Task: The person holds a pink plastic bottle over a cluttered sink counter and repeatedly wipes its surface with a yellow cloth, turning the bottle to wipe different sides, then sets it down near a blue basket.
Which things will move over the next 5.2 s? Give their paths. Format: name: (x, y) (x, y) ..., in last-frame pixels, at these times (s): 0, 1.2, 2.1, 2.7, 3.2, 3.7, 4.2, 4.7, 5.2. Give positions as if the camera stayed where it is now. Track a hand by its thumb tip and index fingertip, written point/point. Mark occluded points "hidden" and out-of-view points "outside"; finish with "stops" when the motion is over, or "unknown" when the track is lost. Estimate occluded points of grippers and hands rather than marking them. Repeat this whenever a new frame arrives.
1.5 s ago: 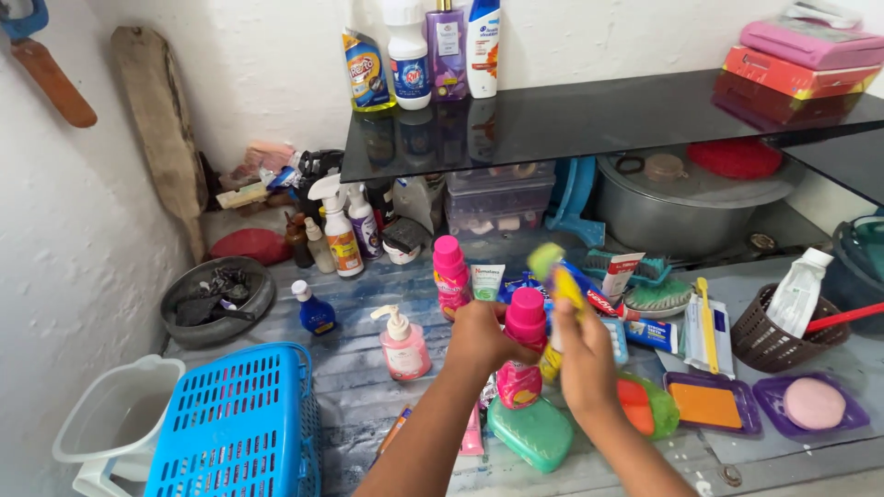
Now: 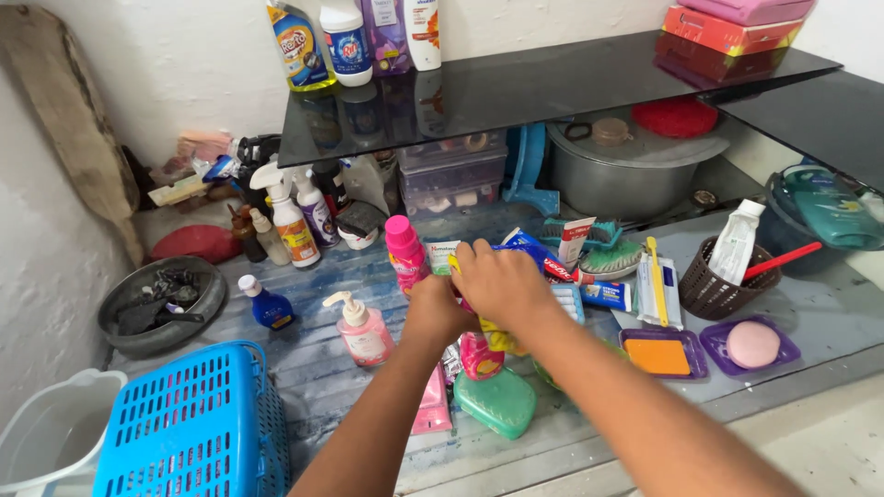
pink Softouch bottle: (477, 345) (445, 258) (313, 344) (329, 384) (309, 341) (301, 321) (249, 351) (237, 349) (240, 347)
yellow patterned cloth: (495, 331) (499, 342) (427, 353) (278, 323) (347, 365) (381, 361) (218, 324) (243, 328) (231, 328)
left hand: (485, 324)/(470, 298) (416, 225)/(418, 226) (323, 336)/(300, 315) (330, 354)/(311, 339) (307, 326)/(293, 312) (243, 303)/(246, 300) (223, 328)/(219, 325) (206, 330)/(214, 330) (198, 329)/(215, 330)
right hand: (451, 271)/(471, 262) (536, 282)/(499, 295) (457, 303)/(443, 328) (282, 351)/(274, 308) (338, 364)/(354, 331) (394, 319)/(387, 316) (212, 340)/(229, 306) (234, 339)/(252, 312) (227, 330)/(248, 317)

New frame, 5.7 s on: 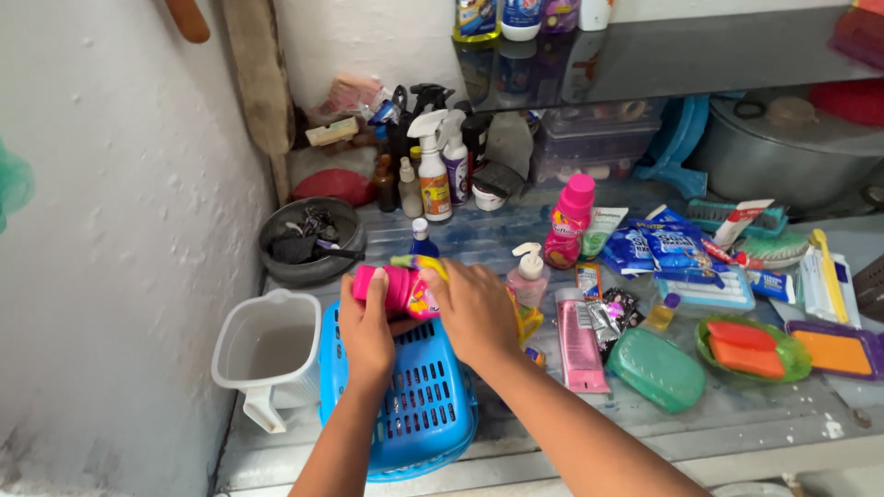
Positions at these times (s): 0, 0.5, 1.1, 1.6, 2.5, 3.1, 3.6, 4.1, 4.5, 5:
pink Softouch bottle: (417, 294) (427, 316) (542, 269) (660, 216) (485, 276) (428, 270) (438, 288) (486, 292) (499, 266) (614, 250)
yellow patterned cloth: (431, 271) (516, 363) (625, 218) (724, 271) (625, 316) (420, 201) (437, 233) (552, 314) (582, 279) (650, 285)
left hand: (378, 273)/(382, 278) (364, 284)/(372, 288) (486, 220)/(484, 221) (593, 159)/(587, 178) (515, 274)/(483, 251) (461, 292)/(433, 246) (471, 306)/(430, 265) (483, 326)/(469, 271) (524, 308)/(516, 257) (631, 316)/(644, 263)
right hand: (429, 271)/(440, 274) (518, 320)/(509, 319) (661, 240)/(622, 228) (803, 208)/(727, 217) (694, 293)/(652, 290) (413, 238)/(418, 211) (409, 258)/(430, 216) (509, 211)/(528, 221) (602, 201)/(559, 215) (652, 191)/(614, 191)

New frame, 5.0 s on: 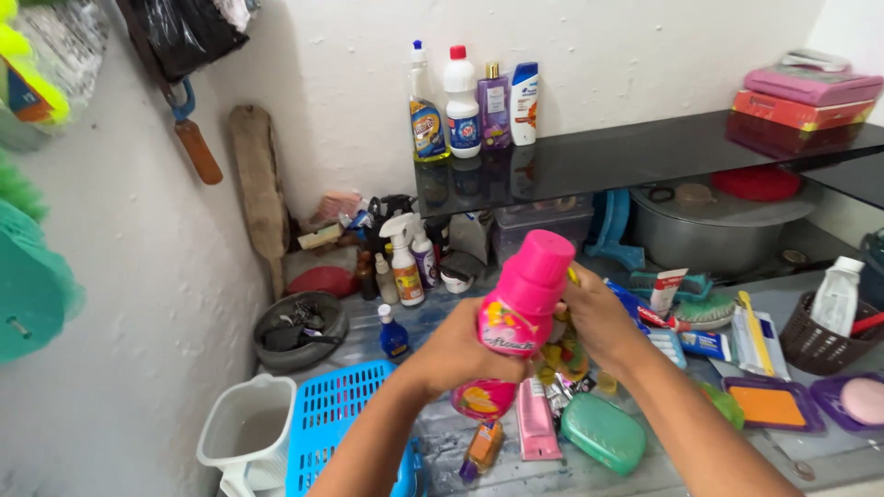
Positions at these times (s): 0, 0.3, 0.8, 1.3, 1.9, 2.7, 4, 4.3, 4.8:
pink Softouch bottle: (512, 323) (507, 297) (512, 305) (538, 346) (441, 343) (388, 360) (369, 378) (372, 365) (366, 370)
yellow patterned cloth: (566, 352) (564, 345) (602, 347) (570, 303) (454, 287) (371, 284) (335, 319) (440, 407) (437, 402)
left hand: (527, 376)/(541, 332) (528, 336)/(528, 300) (542, 328)/(530, 294) (565, 376)/(525, 318) (449, 368)/(436, 325) (419, 380)/(414, 353) (399, 377)/(390, 359) (405, 363)/(381, 337) (400, 369)/(380, 340)
right hand: (551, 274)/(531, 275) (549, 319)/(541, 302) (597, 290)/(574, 286) (568, 293)/(565, 270) (462, 307)/(466, 288) (351, 310)/(377, 306) (327, 345)/(345, 338) (357, 311)/(371, 312) (352, 312)/(363, 310)

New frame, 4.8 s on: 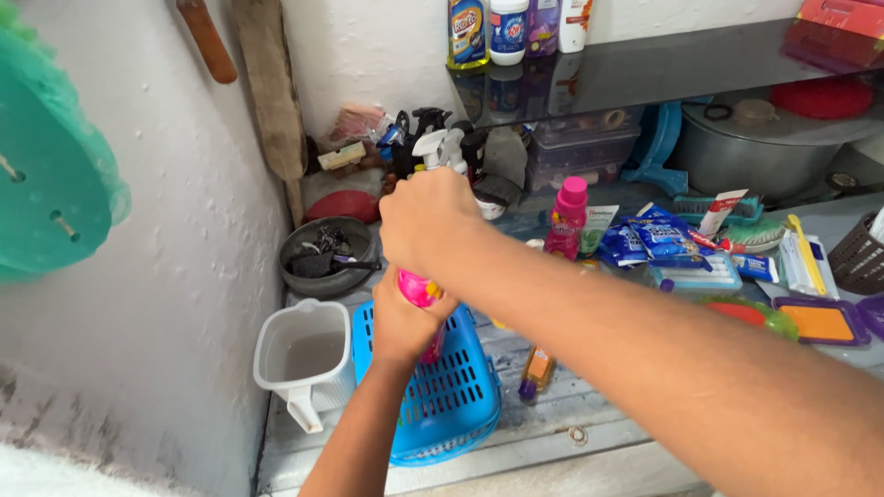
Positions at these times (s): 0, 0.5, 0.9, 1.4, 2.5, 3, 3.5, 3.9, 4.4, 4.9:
pink Softouch bottle: (420, 291) (416, 330) (418, 295) (643, 284) (681, 276) (616, 315) (558, 298) (512, 294) (476, 281) (446, 301)
yellow patterned cloth: (497, 323) (467, 276) (436, 230) (680, 260) (725, 206) (661, 267) (600, 279) (610, 294) (497, 313) (537, 314)
left hand: (459, 290)/(432, 261) (436, 295)/(405, 267) (456, 299)/(433, 266) (683, 270)/(652, 271) (687, 209)/(682, 231) (607, 239)/(618, 259) (549, 217)/(575, 262) (492, 223)/(521, 246) (472, 269)/(477, 265) (420, 292)/(410, 282)
right hand: (402, 230)/(412, 229) (358, 263)/(367, 255) (450, 254)/(439, 221) (740, 217)/(687, 220) (719, 244)/(711, 212) (698, 221)/(639, 222) (607, 269)/(600, 256) (641, 265)/(622, 257) (496, 296)/(501, 253) (567, 277)/(560, 269)

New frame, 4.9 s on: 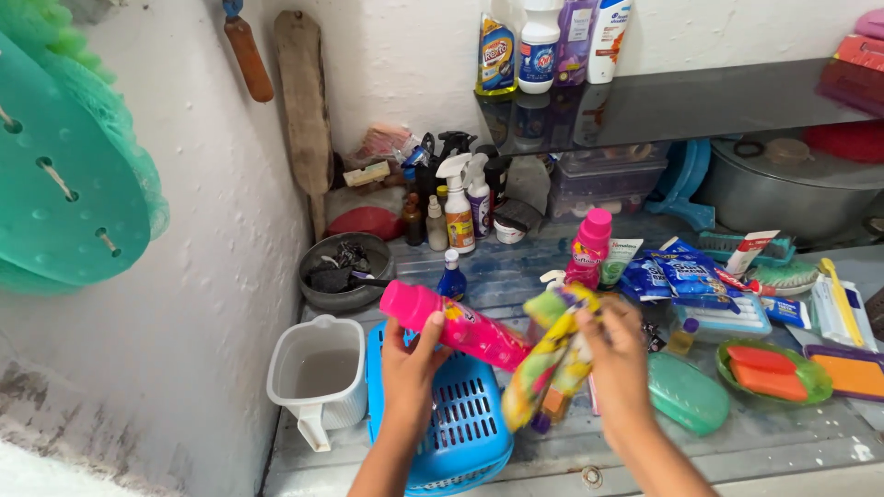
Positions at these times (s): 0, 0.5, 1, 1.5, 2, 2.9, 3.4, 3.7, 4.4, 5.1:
pink Softouch bottle: (460, 327) (472, 333) (492, 336) (489, 339) (483, 333) (473, 333) (481, 335) (483, 334) (477, 332) (450, 331)
yellow patterned cloth: (552, 348) (501, 299) (561, 361) (447, 307) (453, 313) (486, 327) (459, 324) (513, 330) (517, 330) (473, 345)
left hand: (434, 318)/(424, 305) (463, 340)/(438, 310) (476, 345)/(449, 317) (453, 326)/(447, 314) (436, 312)/(438, 307) (439, 315)/(441, 310) (439, 320)/(439, 316) (443, 323)/(440, 315) (420, 323)/(421, 317) (403, 318)/(407, 315)
right hand: (585, 312)/(578, 302) (507, 276)/(504, 265) (585, 302)/(571, 298) (461, 309)/(467, 302) (459, 321)/(469, 307) (492, 335)/(497, 315) (457, 320)/(466, 306) (512, 331)/(516, 310) (508, 343)/(515, 306) (462, 308)/(475, 305)

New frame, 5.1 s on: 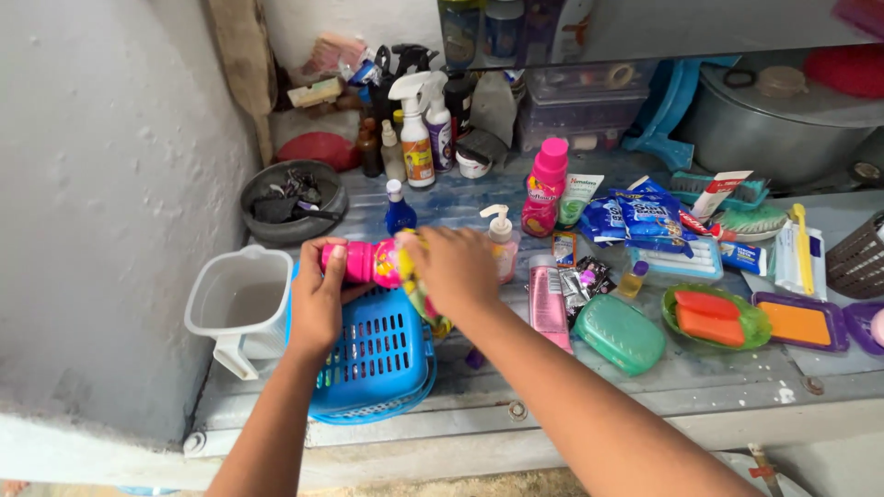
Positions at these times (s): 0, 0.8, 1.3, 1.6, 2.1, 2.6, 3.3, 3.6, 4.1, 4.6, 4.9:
pink Softouch bottle: (391, 264) (408, 267) (413, 267) (422, 266) (415, 260) (406, 258) (432, 268) (429, 269) (424, 272) (493, 199) (622, 139)
yellow patterned cloth: (414, 279) (464, 283) (525, 282) (384, 234) (402, 252) (412, 247) (392, 240) (463, 296) (483, 304) (527, 266) (654, 235)
left hand: (338, 249)/(346, 246) (329, 248)/(343, 244) (331, 248)/(341, 238) (342, 251)/(353, 243) (350, 242)/(364, 240) (362, 238)/(370, 235) (377, 251)/(375, 249) (373, 251)/(373, 248) (364, 250)/(368, 250) (429, 159)/(423, 158) (637, 139)/(593, 104)
right hand: (402, 240)/(421, 238) (457, 267)/(484, 241) (524, 259)/(528, 257) (391, 240)/(397, 223) (399, 250)/(420, 235) (412, 246)/(430, 242) (388, 243)/(408, 251) (462, 247)/(472, 247) (513, 263)/(494, 263) (593, 224)/(570, 214) (749, 175)/(697, 166)

